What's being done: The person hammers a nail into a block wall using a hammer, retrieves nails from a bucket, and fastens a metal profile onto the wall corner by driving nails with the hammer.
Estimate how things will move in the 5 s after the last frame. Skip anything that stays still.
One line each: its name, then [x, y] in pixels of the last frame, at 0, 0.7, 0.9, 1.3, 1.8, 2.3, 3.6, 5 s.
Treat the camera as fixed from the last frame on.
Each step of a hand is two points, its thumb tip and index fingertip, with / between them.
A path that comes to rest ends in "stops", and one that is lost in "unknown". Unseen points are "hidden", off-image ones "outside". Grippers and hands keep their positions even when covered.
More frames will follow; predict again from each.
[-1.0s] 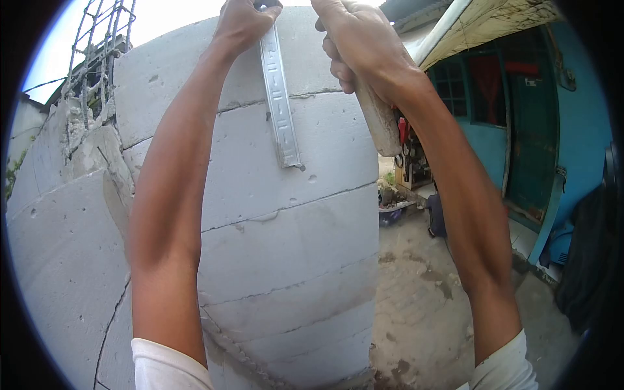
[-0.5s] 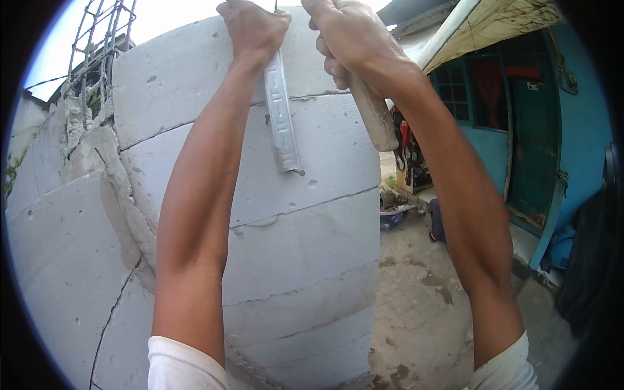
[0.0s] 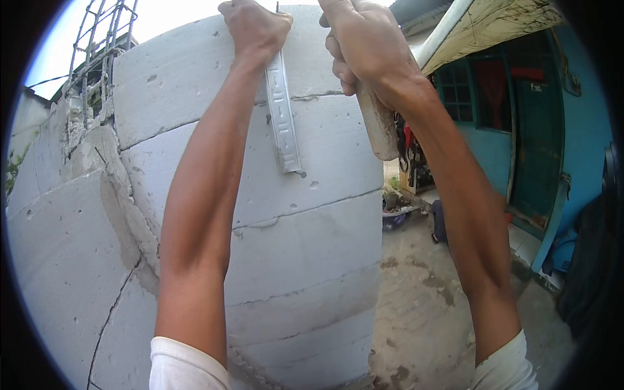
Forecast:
wooden-handled claw hammer: [359, 68] [355, 66] [355, 70] [343, 72] [344, 68] [353, 80] [353, 75] [341, 54]
thin metal nail: [277, 8] [277, 9] [276, 10] [276, 11] [277, 13] hidden [254, 21] [254, 10]
left hand: [276, 12]/outside [273, 15]/outside [274, 16]/outside [277, 15]/outside [278, 17]/outside [227, 1]/outside [254, 7]/[253, 10] [257, 18]/[241, 17]
right hand: outside/[331, 37] [325, 4]/[329, 40] [326, 8]/[328, 49] outside/[318, 31] [318, 14]/[323, 55] [304, 40]/[325, 74] [304, 51]/[329, 80] outside/[306, 25]

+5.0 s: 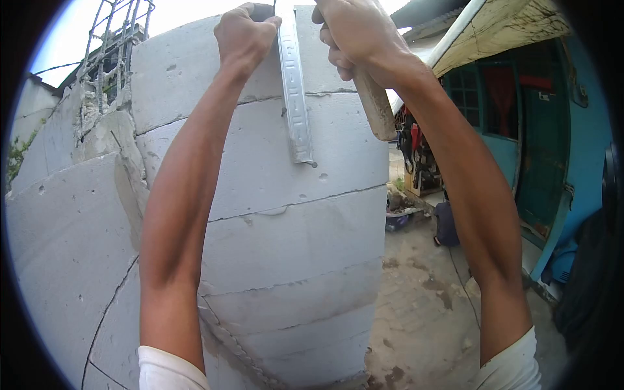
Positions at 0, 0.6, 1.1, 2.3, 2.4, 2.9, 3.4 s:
wooden-handled claw hammer: [356, 57] [358, 53] [344, 54] [342, 49] [339, 49] [344, 52] [385, 341]
left hand: [277, 17]/[261, 15] outside/[243, 1] outside/[248, 5] outside/[253, 2] [267, 0]/[254, 1] outside/[249, 2] [254, 7]/outside
right hand: outside/[325, 28] outside/[325, 18] outside/[318, 46] outside/[319, 45] outside/[311, 36] [304, 12]/[323, 48] [371, 351]/[377, 340]

